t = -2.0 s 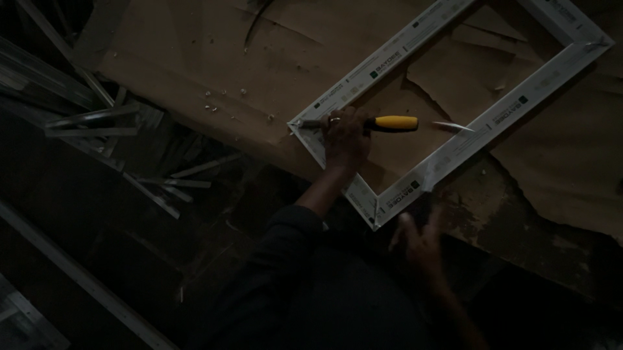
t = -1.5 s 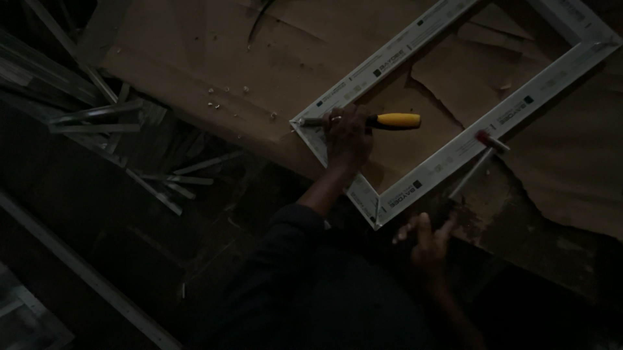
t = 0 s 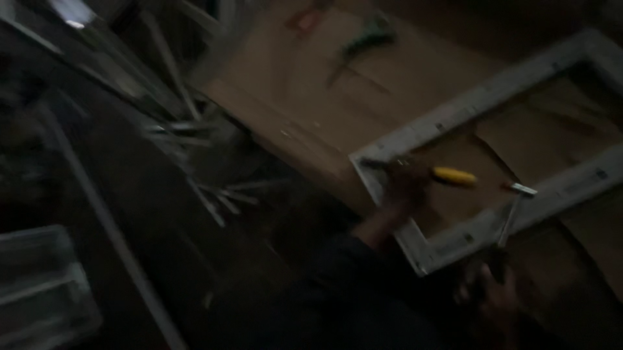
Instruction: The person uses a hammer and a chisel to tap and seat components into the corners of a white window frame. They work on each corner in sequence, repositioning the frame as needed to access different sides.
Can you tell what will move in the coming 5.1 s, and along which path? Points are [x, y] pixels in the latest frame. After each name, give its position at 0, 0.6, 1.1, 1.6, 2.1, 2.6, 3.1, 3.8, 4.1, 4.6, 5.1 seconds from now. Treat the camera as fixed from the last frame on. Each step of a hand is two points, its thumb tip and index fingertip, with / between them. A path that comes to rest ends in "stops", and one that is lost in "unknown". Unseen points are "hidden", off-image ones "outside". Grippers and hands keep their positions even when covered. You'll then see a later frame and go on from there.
yellow-handled chisel: [419, 170] [416, 174] [416, 175] [416, 176] [414, 176] [412, 175] [412, 176] [409, 178] [405, 176] [413, 174] [417, 178]
small red-tipped hammer with black grip: [502, 243] [501, 251] [479, 252] [503, 253] [553, 279] [476, 250] [503, 251] [512, 265] [502, 257] [475, 249] [498, 261]
left hand: [422, 178]/[426, 171] [428, 180]/[432, 172] [427, 182]/[432, 175] [426, 181]/[431, 173] [423, 182]/[428, 176] [421, 183]/[429, 172] [428, 186]/[437, 176] [426, 188]/[435, 176] [424, 186]/[434, 172] [428, 188]/[442, 178] [433, 188]/[453, 175]
right hand: [478, 266]/[489, 257] [468, 276]/[473, 268] [456, 277]/[462, 271] [474, 280]/[485, 267] [498, 281]/[506, 279] [459, 280]/[467, 274] [472, 276]/[478, 267] [471, 285]/[474, 278] [463, 284]/[465, 277] [458, 287]/[458, 286] [465, 292]/[478, 284]

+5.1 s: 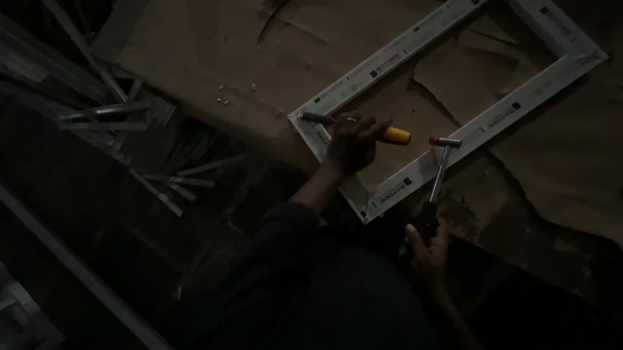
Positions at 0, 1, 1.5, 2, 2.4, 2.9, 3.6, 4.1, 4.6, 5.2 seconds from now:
yellow-handled chisel: [355, 126] [352, 121] [351, 122] [350, 121] [348, 123] [346, 123] [344, 122] [343, 123] [341, 123] [332, 120]
small red-tipped hammer with black grip: [434, 194] [430, 203] [438, 200] [418, 192] [422, 196] [415, 191] [414, 192] [424, 195] [408, 191] [410, 192]
left hand: [371, 134]/[388, 118] [363, 127]/[374, 109] [361, 130]/[373, 112] [360, 130]/[371, 114] [361, 128]/[372, 115] [359, 133]/[367, 121] [354, 131]/[364, 117] [353, 131]/[363, 118] [351, 133]/[361, 120] [348, 125]/[358, 112]
right hand: [408, 228]/[419, 219] [407, 236]/[420, 219] [416, 235]/[437, 219] [406, 225]/[411, 215] [404, 223]/[407, 213] [402, 221]/[402, 215] [399, 220]/[395, 221] [401, 220]/[402, 215] [399, 223]/[394, 220] [399, 224]/[407, 209]

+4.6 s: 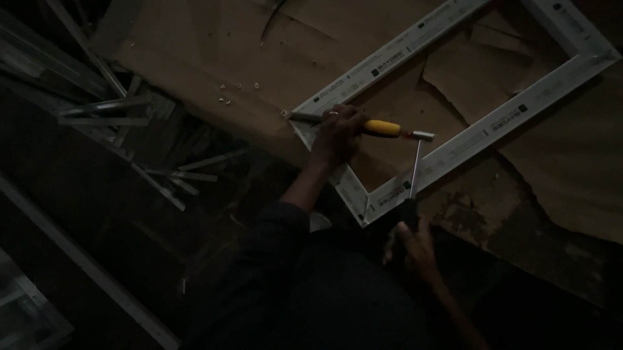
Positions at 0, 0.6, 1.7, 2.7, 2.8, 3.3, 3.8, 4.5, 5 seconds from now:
white rectangular window frame: [455, 86] [455, 86] [425, 107] [398, 122] [398, 122] [402, 125] [424, 109] [465, 105] [478, 79]
yellow-handled chisel: [345, 122] [336, 120] [291, 127] [266, 91] [268, 96] [290, 121] [289, 139] [357, 195] [338, 155]
small red-tipped hammer with black grip: [414, 192] [416, 193] [391, 230] [411, 261] [413, 260] [407, 257] [416, 264] [510, 272] [515, 254]
left hand: [355, 132]/[365, 119] [352, 125]/[363, 111] [299, 139]/[296, 133] [282, 104]/[277, 93] [283, 108]/[277, 96] [297, 137]/[297, 122] [297, 154]/[306, 136] [367, 194]/[381, 183] [364, 152]/[348, 131]
right hand: [405, 224]/[399, 221] [405, 227]/[413, 211] [340, 243]/[358, 245] [362, 250]/[396, 265] [363, 253]/[393, 273] [361, 247]/[393, 261] [375, 259]/[400, 270] [423, 310]/[458, 290] unknown

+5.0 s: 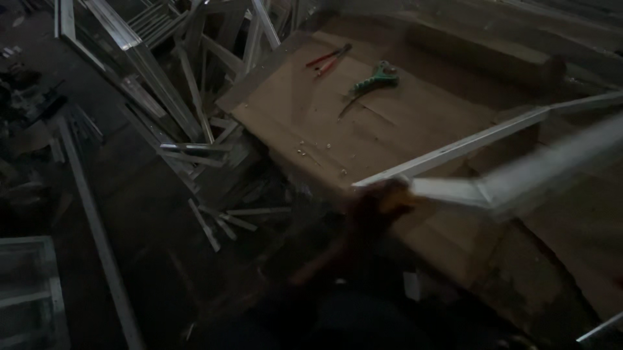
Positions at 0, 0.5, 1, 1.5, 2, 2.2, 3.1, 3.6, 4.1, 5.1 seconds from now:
white rectangular window frame: [516, 156] [426, 118] [416, 143] [403, 118] [391, 98] [397, 104] [433, 139] stops
yellow-handled chisel: [385, 204] [319, 174] [303, 168] [311, 142] [312, 151] [314, 158] [374, 154] [386, 171] [393, 164] [391, 161]
small red-tipped hammer with black grip: outside [573, 332] [503, 289] [453, 254] [455, 173] [466, 170] [497, 207] [494, 196] [492, 203] [471, 201]
left hand: [409, 205]/[396, 185] [334, 174]/[331, 167] [317, 168]/[321, 159] [316, 139]/[324, 143] [325, 142]/[325, 148] [324, 149]/[325, 154] [377, 162]/[382, 149] [399, 181]/[410, 160] [405, 170]/[412, 155] [399, 164]/[401, 158]

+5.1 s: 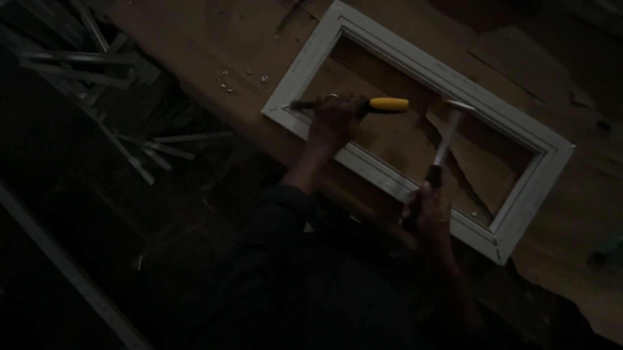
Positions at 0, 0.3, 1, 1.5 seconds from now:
small red-tipped hammer with black grip: [438, 163] [444, 169] [420, 167] [441, 171]
right hand: [424, 183]/[419, 187] [426, 190]/[418, 196] [416, 191]/[413, 194] [409, 192]/[419, 181]

